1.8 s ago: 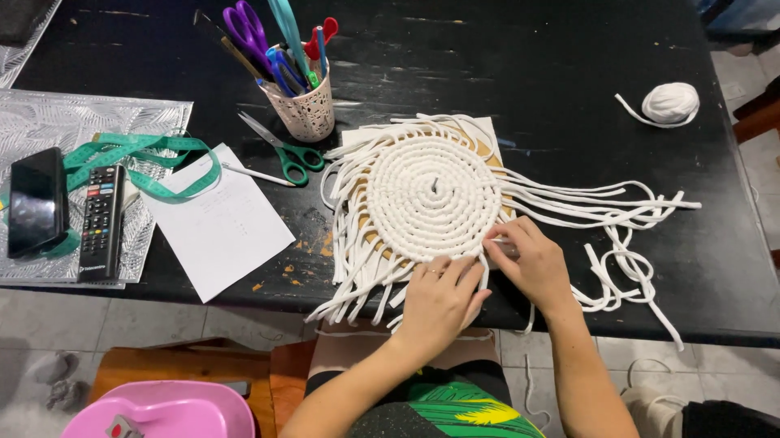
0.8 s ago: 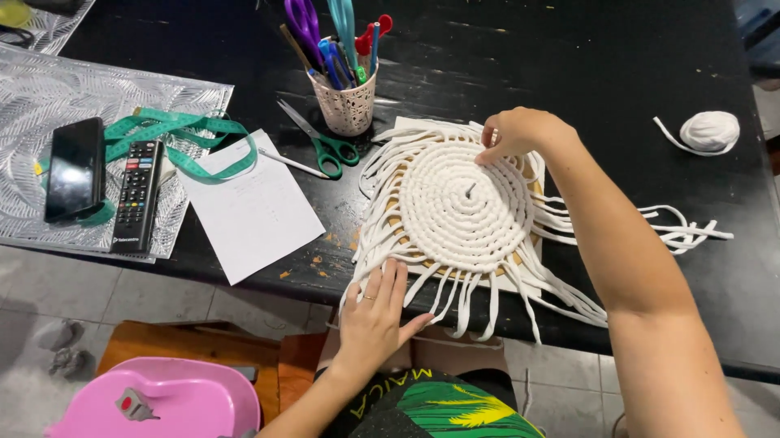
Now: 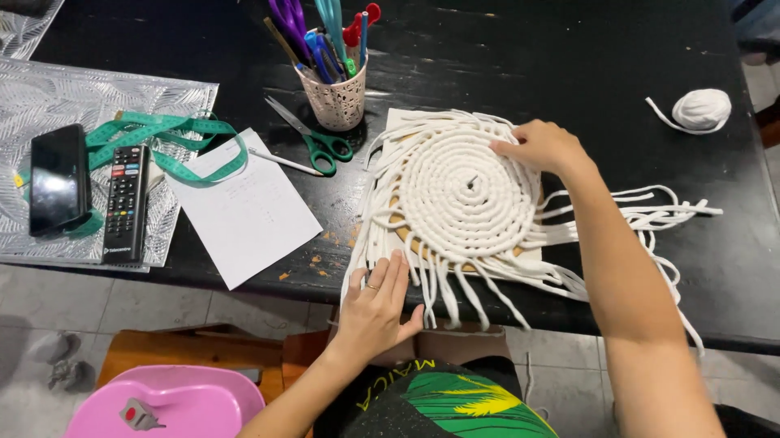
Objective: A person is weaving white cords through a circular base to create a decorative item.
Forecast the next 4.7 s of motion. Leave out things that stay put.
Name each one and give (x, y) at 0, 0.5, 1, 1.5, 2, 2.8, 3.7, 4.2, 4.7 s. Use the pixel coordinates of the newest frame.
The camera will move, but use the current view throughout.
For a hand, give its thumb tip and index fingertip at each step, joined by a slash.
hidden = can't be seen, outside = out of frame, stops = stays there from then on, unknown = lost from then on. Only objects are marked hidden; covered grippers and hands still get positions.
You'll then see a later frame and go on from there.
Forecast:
left hand: (422, 306)/(403, 259) (417, 302)/(404, 263) (381, 256)/(343, 212) (416, 220)/(419, 189) (475, 224)/(474, 162) (469, 211)/(476, 160) (432, 190)/(426, 149) (377, 228)/(377, 221) (389, 249)/(381, 211)
right hand: (491, 144)/(531, 147) (514, 163)/(520, 159) (504, 134)/(521, 94) (524, 227)/(529, 186) (521, 177)/(527, 172) (520, 190)/(512, 174) (532, 82)/(534, 64) (456, 121)/(471, 131) (419, 128)/(395, 99)

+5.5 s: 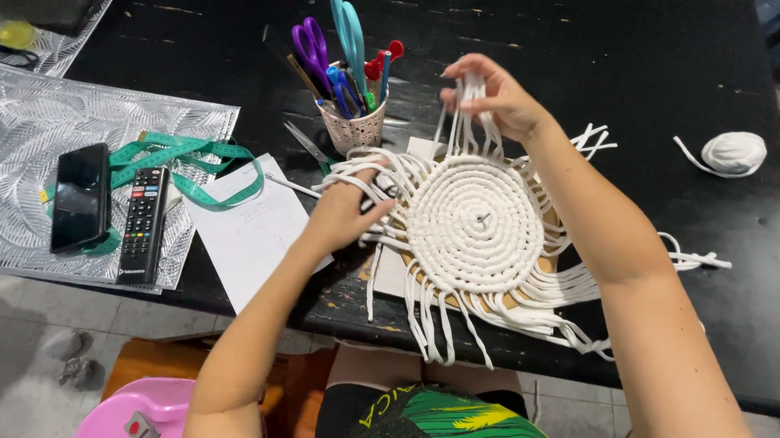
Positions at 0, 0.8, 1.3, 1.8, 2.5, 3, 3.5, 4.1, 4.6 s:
left hand: (393, 203)/(387, 161) (469, 245)/(471, 189) (467, 251)/(474, 211) (465, 362)/(463, 341) (462, 350)/(467, 314) (469, 341)/(482, 322) (459, 285)/(453, 273) (482, 309)/(480, 310) (462, 361)/(458, 339)
right hand: (460, 107)/(456, 72) (494, 227)/(481, 202) (490, 274)/(501, 229) (480, 341)/(487, 341) (508, 324)/(516, 325) (502, 349)/(505, 332) (493, 325)/(485, 324) (493, 322)/(490, 321) (483, 328)/(476, 332)

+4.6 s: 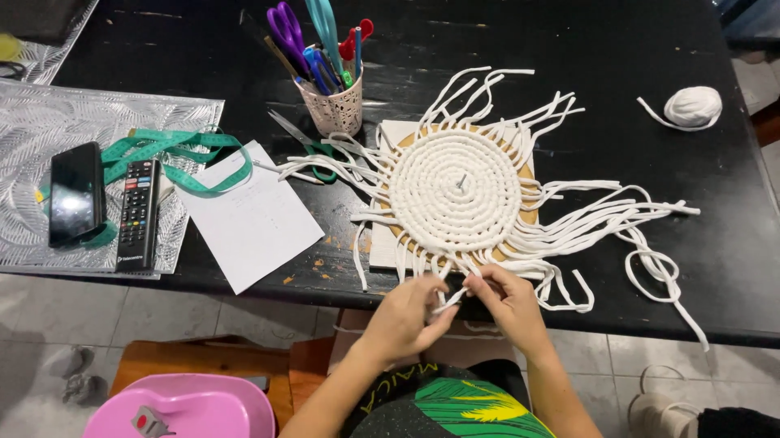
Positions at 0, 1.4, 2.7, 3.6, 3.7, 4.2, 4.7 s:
left hand: (453, 310)/(447, 288) (443, 257)/(442, 258) (416, 291)/(425, 289) (461, 265)/(454, 257) (461, 262)/(456, 259) (457, 287)/(441, 273) (437, 263)/(429, 257)
right hand: (471, 280)/(465, 286) (475, 269)/(473, 258) (459, 257)/(462, 256) (467, 262)/(471, 261) (465, 262)/(470, 263) (462, 262)/(467, 260) (466, 264)/(468, 253)

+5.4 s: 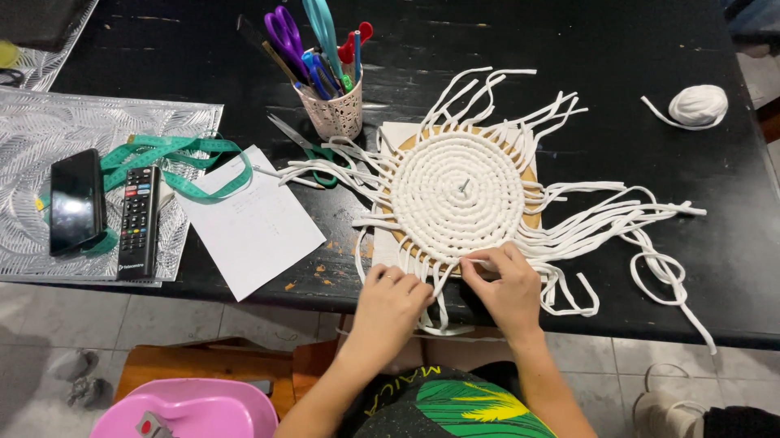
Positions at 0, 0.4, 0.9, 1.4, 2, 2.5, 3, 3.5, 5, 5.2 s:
left hand: (434, 294)/(427, 293) (457, 261)/(451, 252) (449, 272)/(448, 265) (481, 293)/(495, 290) (474, 266)/(463, 253) (462, 255)/(458, 254) (467, 272)/(462, 268) (444, 265)/(443, 265) (470, 277)/(469, 271) (477, 254)/(480, 245)
right hand: (459, 261)/(468, 260) (471, 272)/(479, 265) (475, 283)/(487, 274) (476, 275)/(481, 262) (475, 260)/(474, 248) (472, 273)/(471, 268) (472, 266)/(471, 261) (479, 269)/(476, 257) (477, 258)/(475, 260) (471, 265)/(494, 244)

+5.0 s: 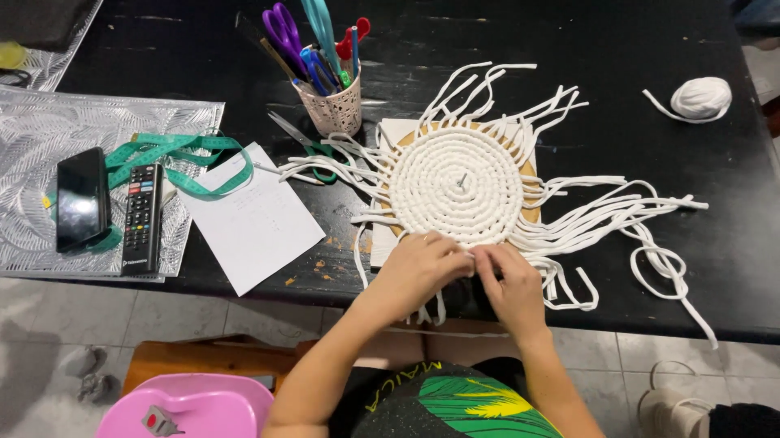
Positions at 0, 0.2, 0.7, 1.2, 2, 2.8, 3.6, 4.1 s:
left hand: (468, 270)/(466, 264) (476, 248)/(478, 238) (471, 252)/(468, 249) (463, 257)/(457, 257) (453, 254)/(452, 257) (453, 285)/(449, 283) (474, 273)/(468, 265) (477, 274)/(479, 254)
right hand: (475, 252)/(473, 253) (469, 259)/(492, 237) (475, 258)/(478, 250) (474, 259)/(478, 257) (479, 264)/(478, 252) (474, 250)/(481, 249) (494, 264)/(500, 260) (486, 267)/(489, 270)

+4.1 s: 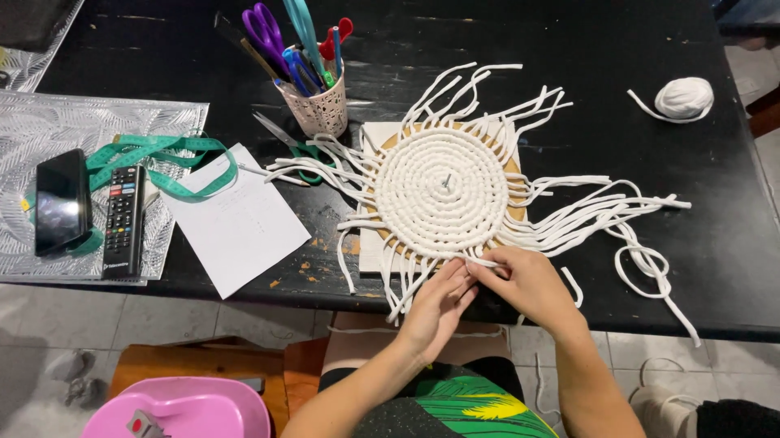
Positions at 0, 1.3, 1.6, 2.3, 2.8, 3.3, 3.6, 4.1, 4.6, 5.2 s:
left hand: (463, 277)/(467, 256) (470, 255)/(461, 251) (460, 257)/(456, 253) (474, 282)/(463, 266) (457, 255)/(455, 256) (446, 262)/(449, 266) (440, 287)/(432, 294) (474, 247)/(472, 242) (466, 251)/(465, 246) (471, 324)/(445, 320)
right hand: (472, 269)/(476, 273) (477, 259)/(476, 254) (473, 272)/(473, 267) (469, 266)/(465, 266) (480, 269)/(479, 247) (472, 257)/(473, 251) (466, 256)/(470, 251) (479, 255)/(486, 242) (479, 259)/(477, 254) (478, 263)/(479, 258)

